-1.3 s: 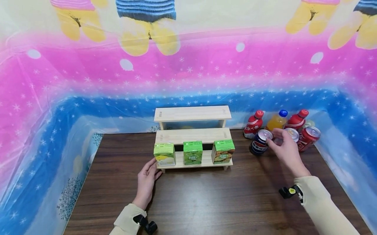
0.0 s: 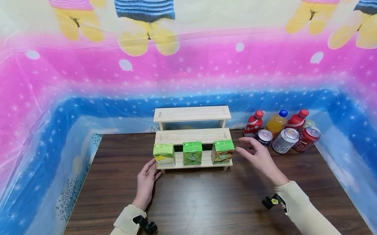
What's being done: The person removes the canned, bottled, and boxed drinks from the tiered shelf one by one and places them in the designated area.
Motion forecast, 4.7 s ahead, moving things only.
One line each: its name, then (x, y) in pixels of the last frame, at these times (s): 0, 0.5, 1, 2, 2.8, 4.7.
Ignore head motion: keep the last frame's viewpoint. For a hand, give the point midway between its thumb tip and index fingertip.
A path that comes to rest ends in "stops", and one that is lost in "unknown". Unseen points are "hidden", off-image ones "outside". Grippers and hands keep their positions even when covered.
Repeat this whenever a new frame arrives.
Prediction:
green and orange juice box: (222, 152) (222, 152) (222, 151) (243, 156) (298, 160) (317, 154)
right hand: (232, 142) (224, 143) (223, 143) (244, 148) (296, 152) (318, 146)

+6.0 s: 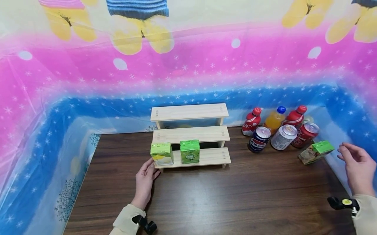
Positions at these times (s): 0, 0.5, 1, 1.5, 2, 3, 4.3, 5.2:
green grape juice box: (190, 152) (190, 152) (190, 152) (190, 152) (190, 152) (190, 152) (190, 153) (220, 159)
right hand: (330, 143) (325, 138) (308, 137) (280, 133) (254, 132) (203, 139) (190, 144) (220, 149)

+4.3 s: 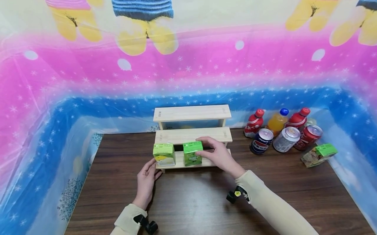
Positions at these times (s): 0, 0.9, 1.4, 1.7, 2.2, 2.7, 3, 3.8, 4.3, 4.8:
green grape juice box: (193, 153) (222, 160) (256, 160) (276, 157) (291, 156) (292, 157) (290, 156) (291, 155) (295, 154) (296, 154)
right hand: (192, 144) (222, 150) (258, 151) (277, 149) (291, 147) (292, 147) (293, 146) (287, 148) (291, 148) (290, 146)

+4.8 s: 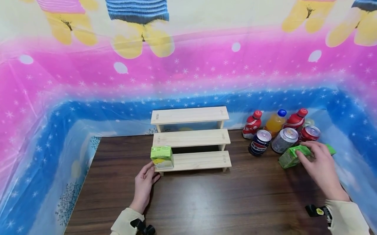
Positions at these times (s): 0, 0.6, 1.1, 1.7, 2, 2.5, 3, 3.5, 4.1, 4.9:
yellow and light green juice box: (162, 157) (162, 157) (162, 157) (162, 157) (162, 157) (162, 157) (162, 157) (167, 158) (189, 161) (226, 159)
right hand: (288, 147) (259, 143) (230, 143) (196, 145) (181, 147) (164, 149) (163, 151) (167, 150) (187, 152) (226, 150)

